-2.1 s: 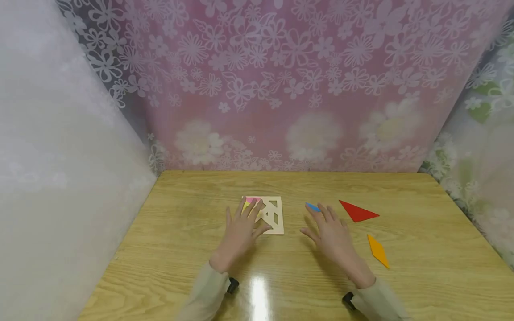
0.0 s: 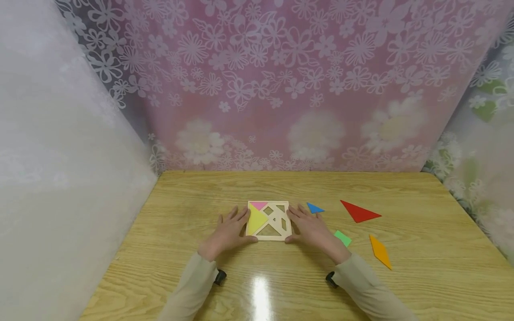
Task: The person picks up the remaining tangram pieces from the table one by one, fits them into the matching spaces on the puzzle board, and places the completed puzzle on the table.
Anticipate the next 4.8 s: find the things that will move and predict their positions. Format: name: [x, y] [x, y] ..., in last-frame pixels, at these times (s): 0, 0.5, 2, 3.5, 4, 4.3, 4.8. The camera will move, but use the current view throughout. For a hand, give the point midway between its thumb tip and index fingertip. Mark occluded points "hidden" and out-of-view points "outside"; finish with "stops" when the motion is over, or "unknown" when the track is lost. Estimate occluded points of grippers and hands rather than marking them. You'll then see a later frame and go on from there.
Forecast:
wooden tangram puzzle board: [268, 220] [273, 223] hidden [295, 239] stops

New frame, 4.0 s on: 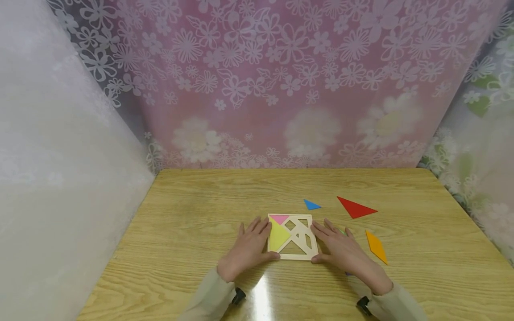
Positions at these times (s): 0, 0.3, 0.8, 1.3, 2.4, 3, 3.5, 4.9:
large red triangle piece: [356, 209] [356, 209] [356, 209] [356, 209] [347, 204] [347, 208] [339, 206] [323, 215]
right hand: [315, 243] [314, 243] [315, 243] [328, 216] [353, 208] [356, 203] [346, 199] [334, 206]

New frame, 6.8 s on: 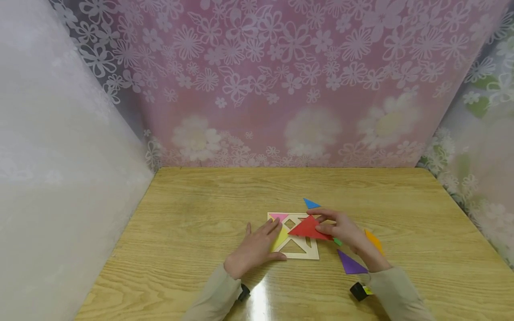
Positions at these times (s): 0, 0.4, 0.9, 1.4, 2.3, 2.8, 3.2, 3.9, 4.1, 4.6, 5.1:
large red triangle piece: [308, 229] [306, 235] [299, 240] [295, 245] stops
right hand: [316, 219] [313, 225] [305, 232] [300, 237] [297, 240] [297, 240] [298, 232] [344, 213] [357, 220] [372, 239] [371, 240]

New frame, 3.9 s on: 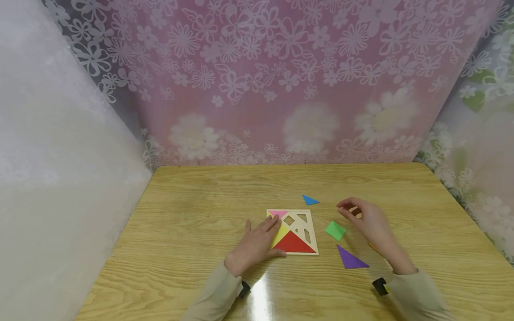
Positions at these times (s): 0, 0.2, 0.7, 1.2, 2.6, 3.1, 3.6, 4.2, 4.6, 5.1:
orange parallelogram piece: [371, 245] [371, 245] [374, 239] [373, 242] [335, 223] [318, 221] [310, 226] [307, 235] stops
right hand: [343, 209] [356, 216] [371, 234] [370, 235] [335, 209] [322, 208] [312, 215] [308, 225] [308, 227] [309, 220]

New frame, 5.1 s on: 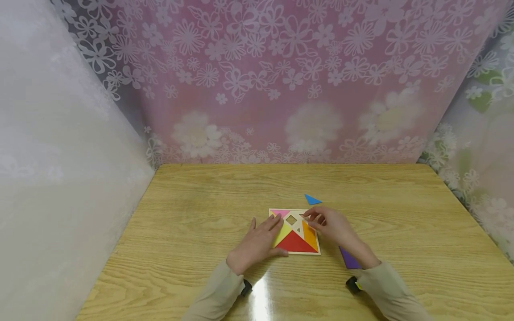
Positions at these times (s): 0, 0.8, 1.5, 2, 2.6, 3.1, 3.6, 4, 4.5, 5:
green square piece: [337, 232] [337, 232] [337, 228] [333, 218] [320, 213] [302, 214] [292, 219] stops
right hand: [312, 220] [336, 222] [339, 223] [337, 212] [326, 206] [308, 209] [298, 213] [297, 215] [295, 212] [309, 196]

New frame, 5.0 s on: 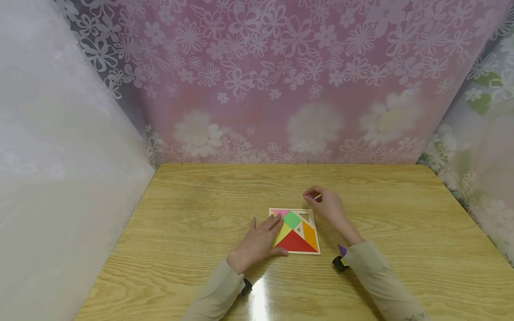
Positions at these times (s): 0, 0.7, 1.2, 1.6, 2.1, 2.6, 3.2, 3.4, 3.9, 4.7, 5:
small blue triangle piece: [311, 198] [311, 199] [310, 199] [312, 202] [313, 202] [306, 213] [301, 224] [300, 226] stops
right hand: [309, 196] [314, 200] [314, 201] [315, 197] [317, 196] [311, 206] [307, 218] [306, 220] [305, 223] [317, 214] [329, 223]

